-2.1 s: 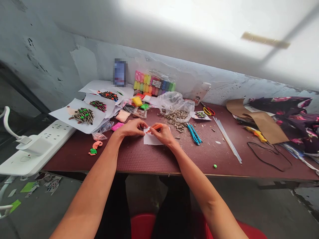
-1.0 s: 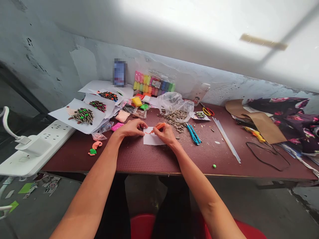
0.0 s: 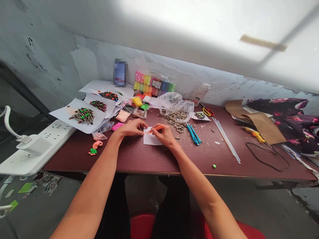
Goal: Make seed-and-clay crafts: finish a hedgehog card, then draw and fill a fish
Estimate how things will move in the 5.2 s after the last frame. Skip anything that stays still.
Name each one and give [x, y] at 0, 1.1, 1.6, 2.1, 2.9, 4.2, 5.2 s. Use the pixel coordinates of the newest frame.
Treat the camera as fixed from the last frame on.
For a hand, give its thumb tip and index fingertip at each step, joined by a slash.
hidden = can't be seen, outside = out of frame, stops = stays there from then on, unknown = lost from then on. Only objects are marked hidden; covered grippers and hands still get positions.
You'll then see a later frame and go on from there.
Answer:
orange marker pen: [157, 128] [156, 130] [163, 133] [170, 131] [167, 132] [173, 129] [174, 129]
right hand: [152, 128]/[150, 133] [152, 131]/[150, 136] [159, 134]/[155, 138] [166, 133]/[163, 137] [163, 134]/[160, 138] [169, 132]/[169, 135] [170, 130]/[171, 134]

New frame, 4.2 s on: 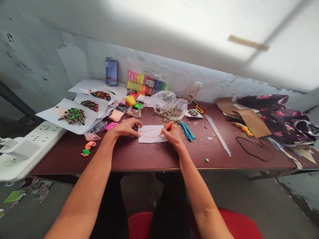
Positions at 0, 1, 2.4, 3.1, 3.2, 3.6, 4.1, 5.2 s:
orange marker pen: [167, 127] [168, 126] [165, 127] [155, 129] [155, 129] [155, 129] [156, 129] [154, 131]
right hand: [163, 129]/[164, 133] [165, 127]/[165, 131] [159, 127]/[158, 130] [149, 128]/[148, 133] [149, 128]/[148, 133] [150, 129]/[149, 133] [150, 129]/[150, 134] [148, 131]/[147, 136]

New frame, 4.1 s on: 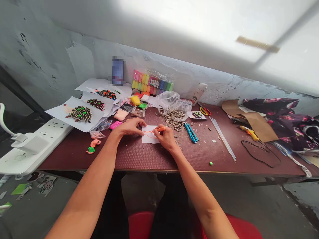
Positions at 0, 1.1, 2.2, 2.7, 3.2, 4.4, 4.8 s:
orange marker pen: [159, 130] [158, 132] [159, 132] [158, 133] [166, 129] [162, 131] [172, 130]
right hand: [154, 130]/[153, 134] [152, 131]/[151, 136] [153, 131]/[153, 136] [152, 133]/[150, 137] [160, 129]/[160, 134] [158, 132]/[160, 137] [168, 131]/[170, 135]

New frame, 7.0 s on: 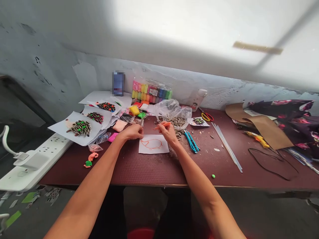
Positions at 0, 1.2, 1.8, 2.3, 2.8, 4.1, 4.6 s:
orange marker pen: [164, 125] [153, 136] [152, 135] [151, 136] [153, 135] [149, 137] [150, 136]
right hand: [158, 124]/[159, 128] [148, 135]/[150, 140] [148, 134]/[150, 140] [147, 135]/[150, 140] [149, 135]/[151, 140] [143, 136]/[145, 141] [145, 136]/[146, 140]

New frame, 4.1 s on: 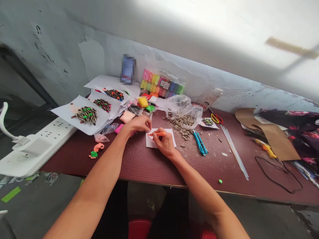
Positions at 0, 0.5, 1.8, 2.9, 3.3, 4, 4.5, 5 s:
orange marker pen: [159, 134] [160, 134] [161, 134] [160, 134] [162, 133] [162, 133] [161, 134] [168, 130]
right hand: [153, 132]/[154, 137] [154, 132]/[155, 137] [155, 132]/[156, 138] [155, 133]/[156, 138] [157, 133]/[157, 138] [157, 132]/[158, 138] [156, 133]/[157, 138] [163, 130]/[164, 135]

